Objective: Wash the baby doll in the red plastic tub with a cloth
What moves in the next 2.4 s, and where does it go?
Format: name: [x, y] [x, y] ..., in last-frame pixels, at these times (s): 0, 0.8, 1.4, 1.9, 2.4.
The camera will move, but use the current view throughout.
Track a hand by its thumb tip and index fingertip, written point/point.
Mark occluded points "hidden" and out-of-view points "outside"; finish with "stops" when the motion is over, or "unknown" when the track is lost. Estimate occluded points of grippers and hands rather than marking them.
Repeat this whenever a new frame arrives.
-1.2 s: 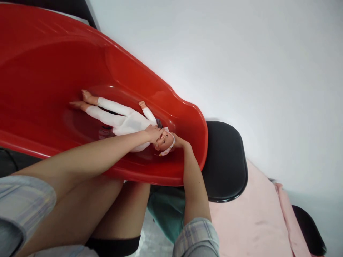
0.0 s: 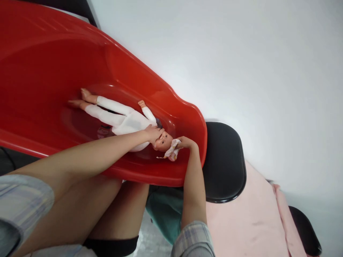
small white cloth: [172, 149] [166, 156] [168, 140] [169, 128] [166, 118]
left hand: [155, 149]/[163, 135] [157, 148]/[162, 137] [157, 147]/[162, 135] [157, 149]/[164, 135] [161, 124]/[162, 118]
right hand: [174, 149]/[172, 148] [173, 157]/[169, 155] unknown

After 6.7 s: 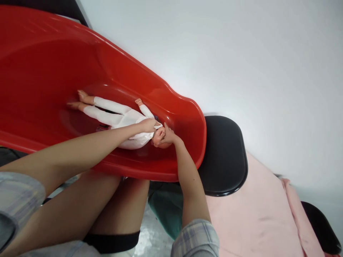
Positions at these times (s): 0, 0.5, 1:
small white cloth: [157, 127] [150, 133] [142, 140]

